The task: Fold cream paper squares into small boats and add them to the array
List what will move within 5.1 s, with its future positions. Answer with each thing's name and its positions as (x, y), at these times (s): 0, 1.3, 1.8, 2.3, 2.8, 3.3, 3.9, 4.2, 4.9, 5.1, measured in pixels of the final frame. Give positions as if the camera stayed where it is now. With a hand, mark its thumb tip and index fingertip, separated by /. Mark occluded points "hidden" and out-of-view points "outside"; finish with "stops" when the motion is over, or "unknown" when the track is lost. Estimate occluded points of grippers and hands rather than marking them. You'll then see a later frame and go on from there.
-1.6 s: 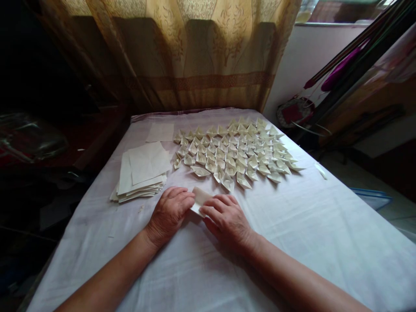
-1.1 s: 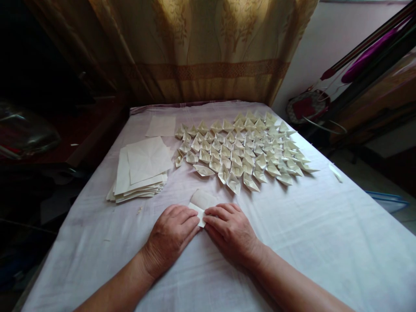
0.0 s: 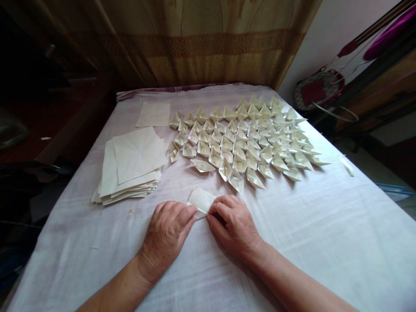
cream folded paper sheet: (201, 204) (200, 203) (199, 203) (200, 203) (197, 205) (200, 204) (199, 205) (200, 203) (200, 221) (197, 221)
left hand: (194, 217)/(196, 213) (195, 218)/(199, 214) (195, 217)/(199, 215) (195, 217)/(199, 215) (184, 237)/(192, 218) (205, 239)/(204, 216) (193, 241)/(197, 222) (198, 222)/(197, 220) (185, 231)/(193, 226) (186, 244)/(197, 236)
right hand: (210, 213)/(210, 217) (213, 219)/(202, 215) (212, 221)/(200, 214) (209, 222)/(198, 215) (208, 222)/(199, 217) (207, 224)/(197, 214) (208, 222)/(200, 218) (209, 221)/(200, 218) (208, 231)/(202, 230) (206, 236)/(201, 235)

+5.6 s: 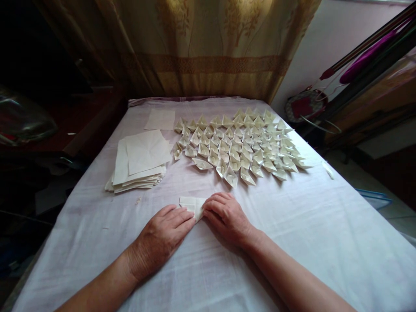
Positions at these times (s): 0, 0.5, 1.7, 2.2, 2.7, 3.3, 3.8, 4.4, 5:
cream folded paper sheet: (196, 208) (192, 207) (191, 204) (191, 204) (193, 205) (193, 205) (195, 205) (194, 206) (199, 200)
left hand: (187, 227)/(199, 221) (186, 227)/(197, 221) (188, 227)/(200, 219) (189, 229)/(200, 220) (191, 228)/(201, 219) (191, 228)/(202, 219) (191, 230)/(200, 222) (196, 225)/(199, 222) (191, 211)/(198, 213)
right hand: (203, 210)/(203, 214) (199, 206)/(202, 211) (201, 205)/(203, 210) (201, 205)/(203, 210) (204, 209)/(204, 205) (203, 211)/(206, 210) (207, 208)/(207, 210) (205, 207)/(202, 201) (209, 204)/(209, 208)

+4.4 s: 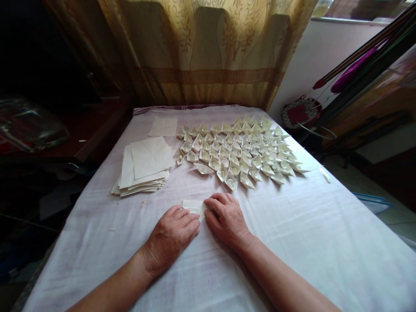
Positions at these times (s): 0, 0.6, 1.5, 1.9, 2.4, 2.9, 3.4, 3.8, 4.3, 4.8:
cream folded paper sheet: (196, 209) (202, 203) (203, 203) (203, 206) (195, 213) (193, 215) (193, 215) (192, 214) stops
left hand: (199, 226)/(202, 224) (194, 213)/(200, 215) (203, 220)/(204, 215) (196, 222)/(204, 220) (177, 228)/(185, 230) (184, 229)/(193, 213) (184, 223)/(193, 213) (186, 226)/(191, 215) (185, 226)/(192, 211) (180, 221)/(184, 220)
right hand: (208, 210)/(204, 204) (211, 207)/(211, 211) (216, 202)/(207, 191) (213, 200)/(203, 189) (213, 210)/(203, 206) (208, 211)/(201, 211) (207, 215)/(199, 213) (202, 217)/(198, 217) stops

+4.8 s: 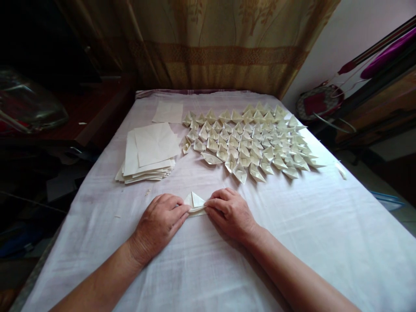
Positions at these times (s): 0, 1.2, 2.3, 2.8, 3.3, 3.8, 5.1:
cream folded paper sheet: (194, 205) (196, 205) (193, 202) (192, 205) (197, 206) (205, 197) (195, 204)
left hand: (186, 211)/(190, 210) (190, 203)/(189, 205) (187, 202)/(186, 204) (178, 203)/(178, 207) (194, 201)/(194, 196) (196, 198)/(195, 199) (183, 211)/(182, 213)
right hand: (206, 206)/(204, 208) (207, 199)/(209, 206) (193, 201)/(202, 202) (207, 198)/(211, 201) (207, 198)/(211, 202) (206, 202)/(208, 189) (208, 210)/(204, 209)

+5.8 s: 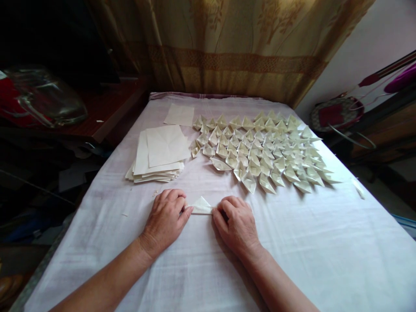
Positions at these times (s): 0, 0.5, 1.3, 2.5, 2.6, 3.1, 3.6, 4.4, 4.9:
cream folded paper sheet: (202, 207) (202, 206) (200, 205) (198, 205) (198, 205) (200, 205) (193, 206) (199, 206) (202, 200)
left hand: (190, 206)/(185, 211) (189, 206)/(184, 212) (190, 206)/(190, 207) (180, 205)/(181, 205) (180, 204)/(182, 204) (182, 205)/(182, 205) (184, 208)/(190, 207) (189, 211)/(191, 206) (193, 206)/(197, 195)
right hand: (217, 207)/(218, 217) (217, 208)/(218, 216) (206, 209)/(212, 211) (215, 207)/(217, 209) (215, 207)/(217, 209) (215, 208)/(218, 210) (198, 229)/(189, 215) (207, 214)/(207, 201) (216, 207)/(210, 204)

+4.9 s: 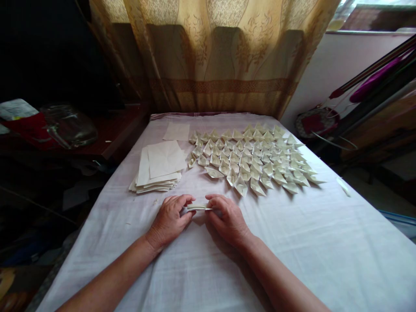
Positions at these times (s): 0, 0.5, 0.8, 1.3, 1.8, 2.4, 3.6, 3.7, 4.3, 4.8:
cream folded paper sheet: (199, 206) (202, 205) (202, 209) (198, 211) (198, 219) (193, 228) (193, 230) (198, 222) (201, 210) (202, 206)
left hand: (190, 212)/(194, 202) (195, 209)/(197, 204) (196, 208)/(196, 218) (198, 212)/(200, 218) (196, 210)/(198, 219) (197, 214)/(199, 219) (198, 216)/(198, 222) (196, 215)/(201, 211) (191, 206)/(191, 203) (185, 193)/(186, 200)
right hand: (212, 212)/(206, 209) (213, 207)/(211, 210) (211, 210)/(206, 206) (208, 214)/(204, 214) (211, 210)/(211, 203) (209, 216)/(200, 219) (205, 215)/(206, 222) (209, 209)/(211, 217) (214, 209)/(216, 219) (218, 206)/(220, 216)

